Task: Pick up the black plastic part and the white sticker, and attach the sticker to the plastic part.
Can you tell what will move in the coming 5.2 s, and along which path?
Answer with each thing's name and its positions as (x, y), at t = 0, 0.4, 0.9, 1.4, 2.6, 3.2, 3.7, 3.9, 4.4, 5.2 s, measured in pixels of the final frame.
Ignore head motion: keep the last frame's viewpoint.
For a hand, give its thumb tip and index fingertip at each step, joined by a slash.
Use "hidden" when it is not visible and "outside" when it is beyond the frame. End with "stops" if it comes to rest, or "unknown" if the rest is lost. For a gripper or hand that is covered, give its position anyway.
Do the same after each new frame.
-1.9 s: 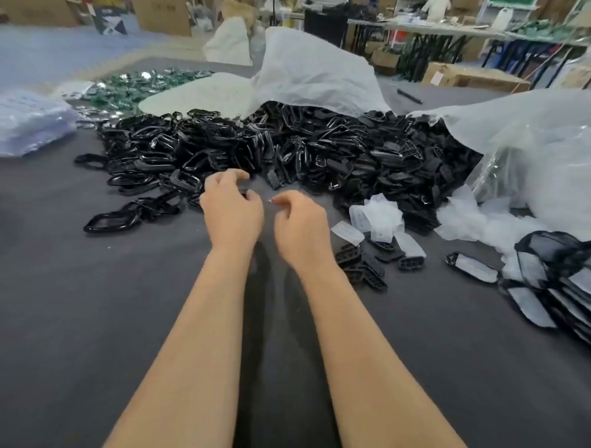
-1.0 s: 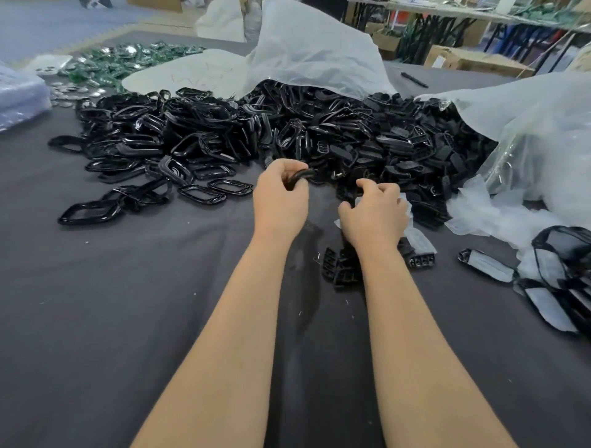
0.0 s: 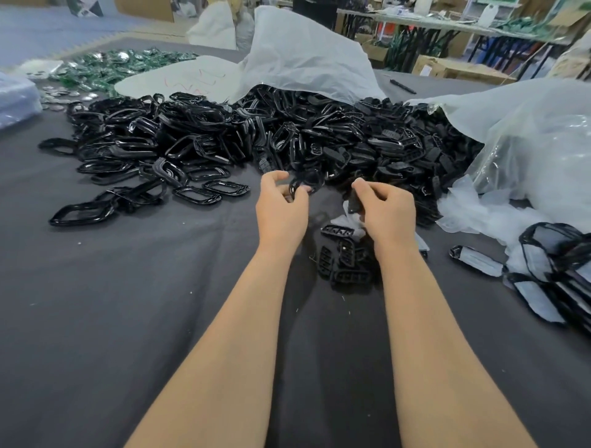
glossy black plastic frame: (303, 183) (318, 191) (311, 182) (324, 188) (307, 191) (311, 191) (311, 191) (312, 191) (311, 191) (321, 190)
black plastic insert: (355, 199) (342, 186) (317, 182) (327, 188) (311, 191) (315, 191) (315, 191) (315, 191) hidden hidden
translucent white sticker: hidden hidden hidden hidden (354, 205) (362, 182) (372, 185) (361, 183) (322, 191) (326, 190)
left hand: (302, 184)/(291, 174) (307, 186)/(313, 177) (311, 186)/(311, 180) (315, 192)/(316, 180) (299, 187)/(301, 176) (303, 187)/(303, 177) (304, 186)/(307, 178) (304, 186)/(307, 175) (303, 190)/(310, 175) (317, 188)/(328, 174)
right hand: (357, 180)/(347, 191) (354, 185)/(351, 177) (323, 189)/(317, 182) (337, 183)/(338, 180) (350, 208)/(363, 186) (359, 186)/(372, 168) (367, 183)/(364, 186) (363, 172)/(354, 175) (337, 189)/(334, 183) (340, 190)/(344, 187)

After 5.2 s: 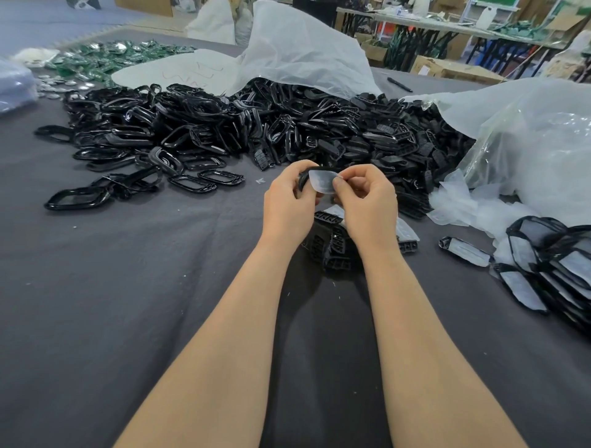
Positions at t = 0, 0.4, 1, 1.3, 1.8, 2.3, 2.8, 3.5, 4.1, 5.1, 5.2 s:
glossy black plastic frame: (317, 181) (323, 182) (325, 185) (330, 187) (327, 185) (326, 188) (324, 185) (319, 183) (312, 182) (324, 184) (325, 184)
translucent white sticker: (322, 181) (327, 183) (329, 186) (332, 188) (328, 185) (327, 188) (325, 185) (321, 181) (315, 180) (325, 184) (326, 184)
left hand: (313, 179)/(324, 164) (313, 181)/(327, 167) (312, 184)/(323, 166) (318, 171)/(329, 169) (313, 184)/(318, 170) (322, 194)/(325, 174) (318, 183)/(318, 174) (317, 184)/(319, 179) (308, 180)/(309, 173) (317, 183)/(325, 169) (316, 182)/(325, 170)
right hand: (336, 181)/(339, 178) (337, 183)/(341, 178) (339, 187)/(342, 187) (345, 185)/(348, 184) (338, 191)/(344, 177) (343, 184)/(345, 181) (348, 180)/(344, 176) (335, 180)/(336, 181) (330, 177)/(328, 179) (337, 183)/(336, 181) (337, 182)/(336, 181)

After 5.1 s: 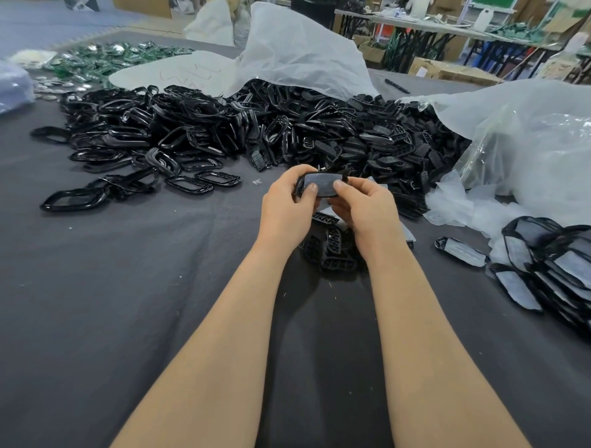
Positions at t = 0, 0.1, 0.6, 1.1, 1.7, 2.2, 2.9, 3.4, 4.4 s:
glossy black plastic frame: (320, 185) (321, 185) (318, 185) (316, 189) (311, 186) (303, 186) (321, 183) (317, 188) (315, 190)
translucent white sticker: (321, 185) (322, 185) (319, 185) (316, 190) (311, 187) (303, 186) (320, 185) (317, 189) (316, 191)
left hand: (313, 183)/(321, 170) (312, 183)/(321, 171) (316, 184)/(319, 170) (319, 186)/(317, 184) (315, 180)/(320, 176) (312, 176)/(315, 171) (317, 185)/(330, 179) stops
right hand: (333, 184)/(332, 182) (333, 183)/(332, 182) (329, 184)/(328, 186) (328, 185)/(326, 183) (327, 183)/(327, 179) (319, 184)/(316, 181) (329, 177)/(328, 187) (328, 184)/(324, 187) (328, 183)/(323, 181)

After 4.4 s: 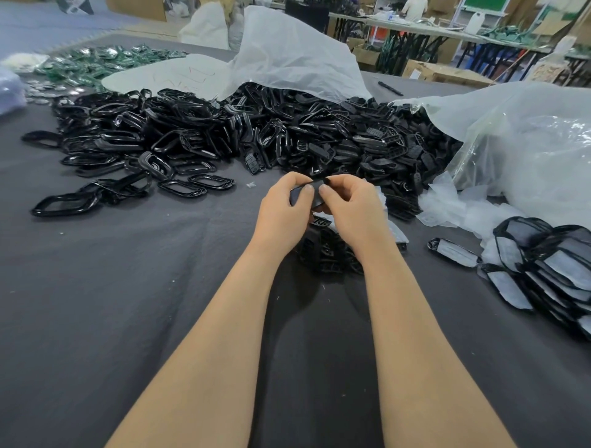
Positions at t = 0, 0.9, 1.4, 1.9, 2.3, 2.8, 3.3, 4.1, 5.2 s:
left hand: (309, 182)/(319, 185) (316, 186)/(320, 186) (308, 182)/(310, 180) (305, 186)/(307, 176) (304, 183)/(308, 178) (309, 189)/(318, 185) (314, 192)/(322, 188) (314, 189)/(314, 187) (308, 190)/(314, 181)
right hand: (321, 186)/(316, 184) (325, 187)/(319, 186) (321, 186)/(319, 174) (321, 193)/(312, 185) (318, 188)/(315, 179) (319, 185)/(321, 184) (318, 188)/(317, 185) (324, 185)/(323, 184) (332, 184)/(333, 186)

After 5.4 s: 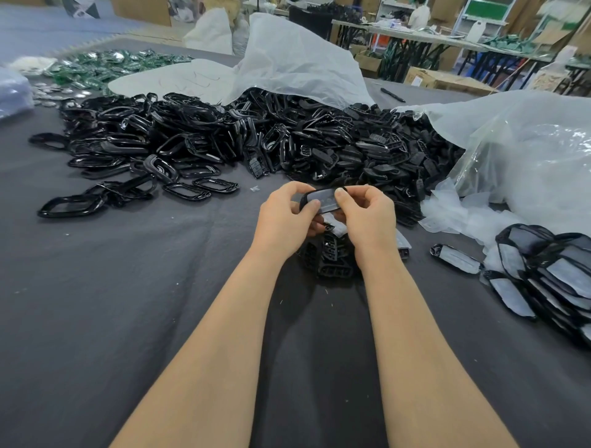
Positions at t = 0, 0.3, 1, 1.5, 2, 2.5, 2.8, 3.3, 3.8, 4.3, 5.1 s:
glossy black plastic frame: (321, 200) (319, 198) (319, 199) (307, 202) (318, 195) (318, 193) (320, 195) (348, 185) outside (564, 250) hidden
translucent white sticker: (322, 200) (320, 198) (320, 199) (314, 204) (319, 195) (319, 193) (321, 195) (349, 185) outside (563, 252) hidden
left hand: (316, 200)/(318, 192) (309, 198)/(312, 188) (307, 203)/(311, 182) (309, 200)/(305, 193) (309, 197)/(306, 188) (309, 196)/(306, 184) (301, 196)/(306, 184) (339, 181)/(337, 171) (574, 253)/(552, 240) (534, 221)/(516, 211) (191, 181)/(195, 168)
right hand: (339, 190)/(338, 191) (327, 200)/(337, 191) (333, 200)/(339, 193) (333, 200)/(307, 189) (333, 189)/(335, 185) (330, 194)/(324, 191) (333, 199)/(333, 191) (362, 189)/(369, 179) outside outside (233, 201)/(227, 176)

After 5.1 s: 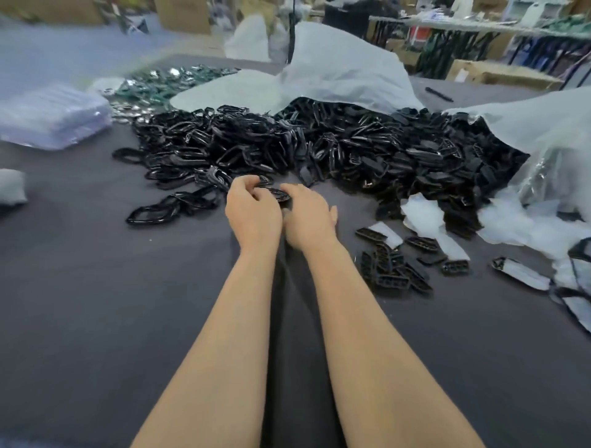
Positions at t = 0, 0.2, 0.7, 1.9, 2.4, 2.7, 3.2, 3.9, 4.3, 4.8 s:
glossy black plastic frame: (275, 195) (271, 197) (325, 161) (366, 205) (373, 209) (379, 207) (383, 211) (346, 195) (351, 197) (355, 199)
black plastic insert: (371, 235) (371, 235) hidden (397, 203) (389, 209) (382, 210) (383, 212) (348, 194) (353, 196) (357, 198)
translucent white sticker: (387, 234) (387, 234) (387, 234) (387, 234) (387, 234) (387, 234) (387, 234) (375, 227) (387, 213) (398, 209)
left hand: (251, 190)/(254, 177) (252, 191)/(251, 183) (317, 172)/(325, 173) (345, 205)/(349, 193) (353, 206)/(361, 195) (364, 203)/(370, 194) (368, 204)/(368, 198) (330, 194)/(327, 187) (336, 196)/(332, 189) (340, 196)/(336, 189)
right hand: (287, 208)/(280, 184) (286, 199)/(282, 195) (339, 184)/(325, 182) (399, 214)/(403, 188) (399, 205)/(408, 198) (397, 204)/(399, 201) (393, 208)/(400, 204) (375, 216)/(382, 209) (396, 202)/(391, 206) (403, 208)/(405, 200)

